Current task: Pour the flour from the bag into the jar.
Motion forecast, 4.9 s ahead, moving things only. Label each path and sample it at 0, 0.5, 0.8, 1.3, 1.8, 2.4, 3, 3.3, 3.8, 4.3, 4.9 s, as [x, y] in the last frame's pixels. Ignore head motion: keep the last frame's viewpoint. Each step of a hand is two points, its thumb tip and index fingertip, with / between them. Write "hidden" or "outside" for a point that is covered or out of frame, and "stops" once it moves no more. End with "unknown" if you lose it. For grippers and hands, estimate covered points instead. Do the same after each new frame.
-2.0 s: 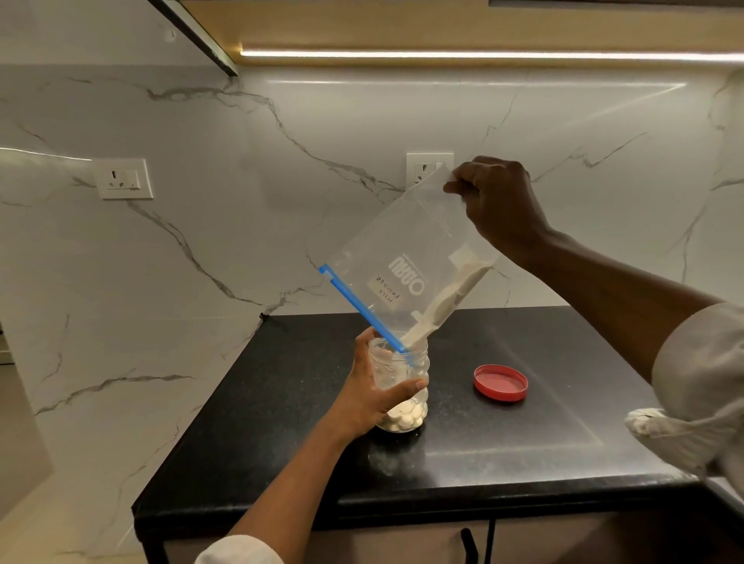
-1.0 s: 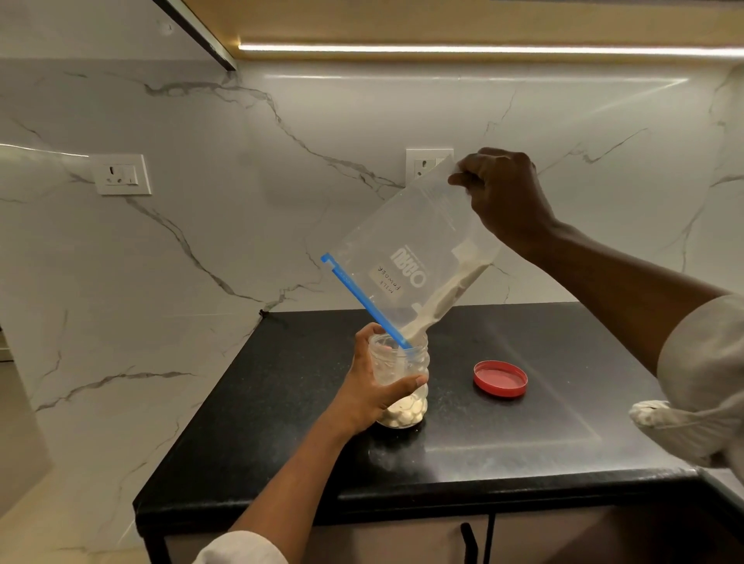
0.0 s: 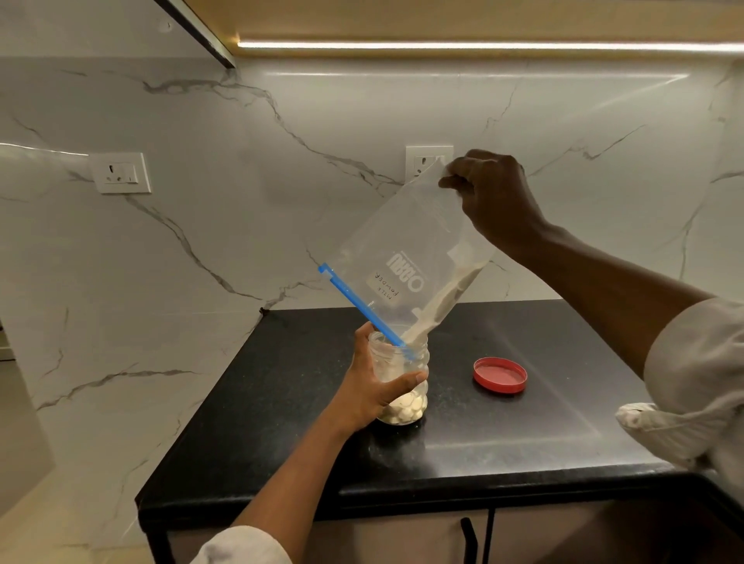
clear zip bag with blue seal: [410, 254] [407, 249] [411, 244] [410, 246] [407, 248] [407, 249] [410, 245] stops
left hand: [428, 373]/[386, 318] [429, 372]/[387, 317] [429, 373]/[387, 319] [428, 374]/[387, 318] [428, 372]/[387, 316] [428, 374]/[386, 317] [428, 373]/[388, 320] [429, 375]/[387, 319] [429, 376]/[389, 318] [428, 374]/[386, 317] [365, 303]/[366, 304]
right hand: [445, 176]/[443, 174] [442, 171]/[438, 172] [446, 164]/[443, 163] [443, 167]/[442, 166] [439, 171]/[440, 172] [441, 168]/[439, 169] [444, 165]/[443, 168] [442, 167]/[441, 168] [441, 156]/[441, 156] [433, 162]/[432, 160] [438, 161]/[439, 164]

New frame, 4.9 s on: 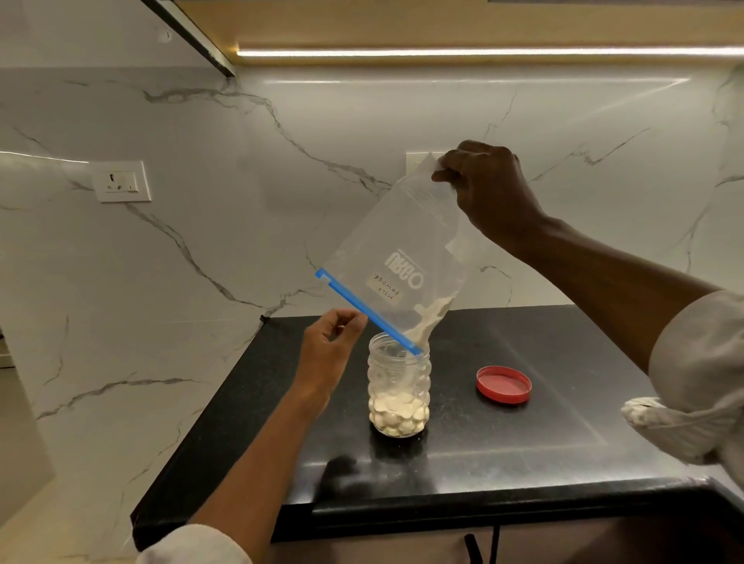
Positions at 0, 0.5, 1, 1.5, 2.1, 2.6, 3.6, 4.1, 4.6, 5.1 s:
left hand: [364, 313]/[366, 315] [356, 322]/[361, 312] [366, 308]/[365, 308] [370, 312]/[368, 307] [364, 308]/[364, 300] [367, 320]/[368, 313] [366, 325]/[367, 317] [359, 321]/[360, 313] [359, 317]/[361, 309] [362, 322]/[367, 318]
right hand: [437, 170]/[439, 173] [436, 171]/[436, 172] [426, 166]/[425, 166] [427, 165]/[423, 168] [432, 169]/[427, 174] [423, 183]/[438, 169] [440, 309]/[430, 315] [441, 298]/[427, 301] [444, 297]/[433, 297] [446, 297]/[434, 302]

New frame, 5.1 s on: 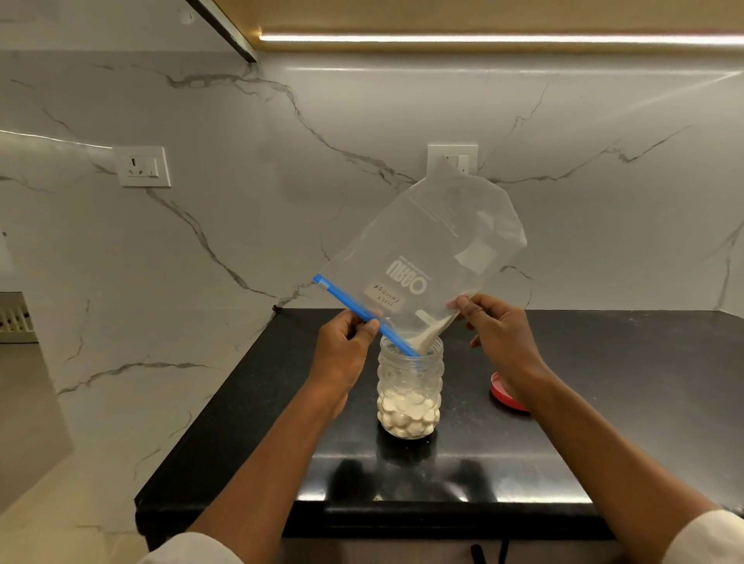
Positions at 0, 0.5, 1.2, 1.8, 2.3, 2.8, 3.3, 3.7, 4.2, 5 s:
clear zip bag with blue seal: [422, 256] [422, 254] [419, 248] [414, 249] [409, 245] [404, 246] [412, 245] [412, 243] [416, 238] [403, 245]
left hand: [375, 318]/[380, 314] [378, 320]/[382, 316] [377, 316]/[359, 296] [379, 319]/[355, 295] [379, 316]/[351, 293] [376, 314]/[347, 291] [378, 312]/[349, 291] [380, 311]/[351, 287] [382, 309]/[350, 286] [377, 314]/[348, 292]
right hand: [464, 297]/[451, 301] [479, 235]/[474, 238] [478, 235]/[471, 242] [472, 232]/[467, 234] [467, 221]/[463, 222] [463, 221]/[461, 220] [468, 223]/[468, 223] [471, 221]/[469, 218] [476, 216]/[474, 213] [464, 218]/[464, 216]

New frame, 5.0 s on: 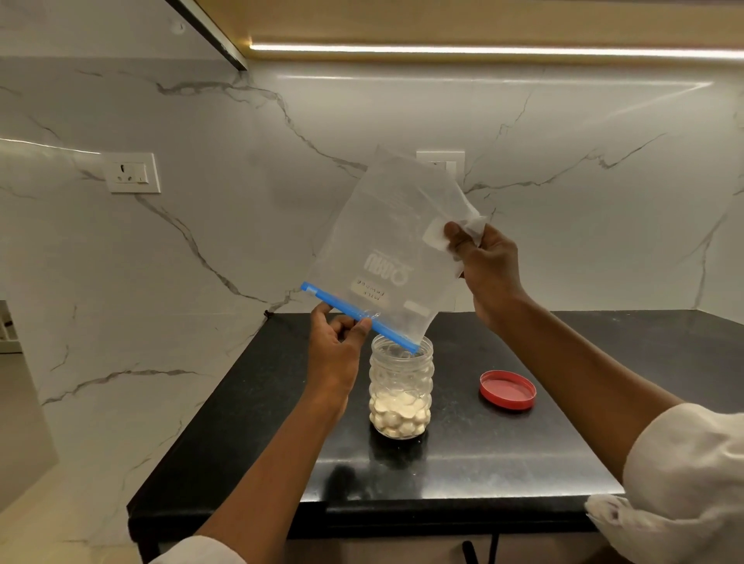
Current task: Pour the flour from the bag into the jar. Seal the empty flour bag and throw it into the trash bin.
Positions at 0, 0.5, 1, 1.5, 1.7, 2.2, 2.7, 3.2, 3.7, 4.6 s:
clear zip bag with blue seal: [393, 249] [406, 244] [412, 244] [417, 252] [435, 258] [449, 259] [485, 226] [394, 258] [387, 254] [384, 277]
left hand: [369, 316]/[341, 295] [375, 312]/[341, 287] [375, 308]/[341, 281] [376, 309]/[345, 282] [376, 307]/[350, 280] [376, 294]/[354, 270] [400, 164]/[409, 158] [389, 175]/[398, 170] [388, 176]/[403, 162] [422, 207]/[421, 204]
right hand: [451, 222]/[451, 221] [461, 221]/[461, 219] [471, 229]/[470, 230] [479, 242]/[477, 247] [497, 255]/[492, 260] [509, 274]/[503, 276] [494, 327]/[481, 328] [478, 213]/[475, 207] [460, 178]/[458, 181] [427, 208]/[429, 214]

